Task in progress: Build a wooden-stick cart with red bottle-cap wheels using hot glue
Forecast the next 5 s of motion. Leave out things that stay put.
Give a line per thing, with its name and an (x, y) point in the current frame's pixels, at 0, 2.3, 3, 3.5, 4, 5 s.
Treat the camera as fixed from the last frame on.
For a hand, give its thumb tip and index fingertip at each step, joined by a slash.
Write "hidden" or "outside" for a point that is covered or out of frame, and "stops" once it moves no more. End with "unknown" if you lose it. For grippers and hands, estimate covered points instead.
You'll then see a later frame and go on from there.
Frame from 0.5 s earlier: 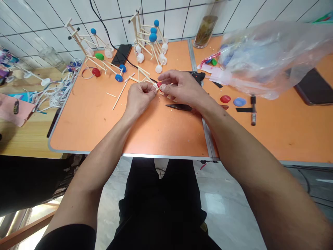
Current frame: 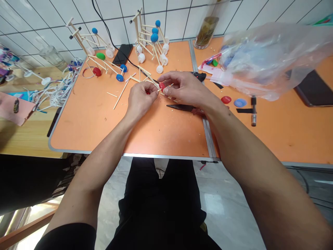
wooden-stick cart frame with red cap wheels: (159, 88) (158, 95) (154, 84) (148, 81) stops
left hand: (157, 93)/(155, 94) (160, 95)/(156, 95) (156, 83)/(153, 87) (150, 75)/(148, 81) (148, 73)/(150, 81) (152, 78)/(148, 82)

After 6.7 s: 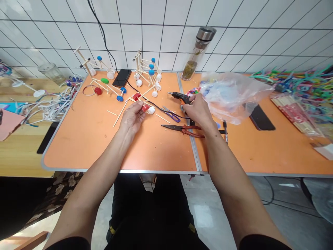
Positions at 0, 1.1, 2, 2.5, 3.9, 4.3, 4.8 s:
black hot glue gun: (183, 98) (177, 91) (168, 106) stops
left hand: (145, 100)/(139, 102) (142, 101)/(139, 101) (147, 102)/(144, 103) (150, 103)/(146, 104) stops
right hand: (184, 109)/(188, 100) (175, 95)/(174, 102) (162, 114)/(162, 109) stops

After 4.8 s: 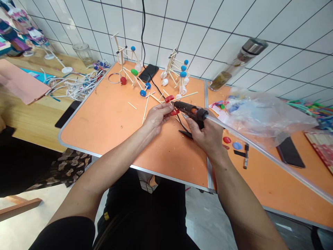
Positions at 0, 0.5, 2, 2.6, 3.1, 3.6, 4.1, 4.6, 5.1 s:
black hot glue gun: (194, 112) (194, 113) (194, 113) (193, 112) (194, 112) (195, 111) (209, 101) (217, 107) (213, 112)
right hand: (186, 119)/(186, 113) (186, 119)/(186, 112) (186, 119)/(186, 112) (186, 119)/(186, 111) (187, 118)/(187, 112) (188, 118)/(187, 111) (203, 107)/(204, 109) (207, 112)/(210, 113) (205, 116)/(204, 118)

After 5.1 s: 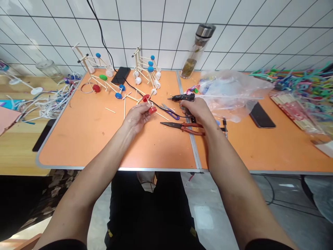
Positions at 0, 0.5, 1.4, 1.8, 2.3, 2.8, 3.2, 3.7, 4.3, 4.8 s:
wooden-stick cart frame with red cap wheels: (149, 103) (150, 103) (150, 103) (152, 101) (154, 106) (154, 108) (153, 104) (146, 98) (147, 98) (144, 96)
black hot glue gun: (185, 99) (185, 104) (188, 109) stops
short wooden stick: (162, 116) (162, 116) (162, 116) (162, 116) (162, 116) (162, 116) (162, 116) (162, 116) (158, 114) (154, 113)
left hand: (151, 104)/(151, 103) (152, 103)/(150, 103) (153, 102)/(149, 104) (153, 110)/(151, 103) (153, 91)/(151, 101) (156, 99)/(151, 103) (155, 104)/(149, 102) (148, 95)/(141, 95) (148, 97)/(143, 96) (146, 93)/(139, 94)
right hand: (181, 104)/(181, 107) (180, 107)/(189, 107) (150, 113)/(155, 109) (158, 106)/(160, 104) (159, 109)/(161, 108) (159, 110)/(160, 107) (165, 102)/(164, 101) (163, 113)/(160, 112) (164, 113)/(158, 109) (160, 114)/(152, 110)

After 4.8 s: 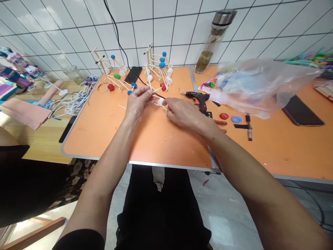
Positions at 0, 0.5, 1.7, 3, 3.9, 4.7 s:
wooden-stick cart frame with red cap wheels: (155, 91) (158, 95) (173, 108) stops
short wooden stick: (165, 108) (162, 112) (180, 96) stops
left hand: (157, 88)/(150, 89) (161, 93)/(155, 93) (175, 111)/(171, 107) stops
right hand: (171, 109)/(163, 106) (168, 116)/(168, 119) (177, 99)/(178, 98) stops

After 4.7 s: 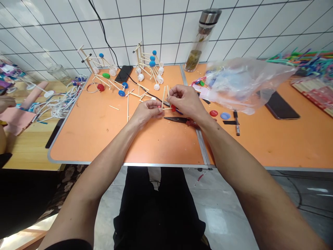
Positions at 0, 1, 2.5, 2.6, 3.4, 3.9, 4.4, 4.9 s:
wooden-stick cart frame with red cap wheels: (164, 108) (165, 108) (160, 102) (159, 102) (158, 102) (159, 102) (159, 102) (160, 107)
short wooden stick: (169, 96) (169, 96) (173, 94) (173, 93) (174, 89) (184, 80) (183, 81) (181, 83)
right hand: (168, 100)/(169, 99) (168, 100)/(170, 98) (165, 102)/(165, 98) (167, 102)/(165, 97) (167, 94)/(170, 89) (176, 63)/(180, 82) (173, 68)/(179, 82) (172, 70)/(179, 85)

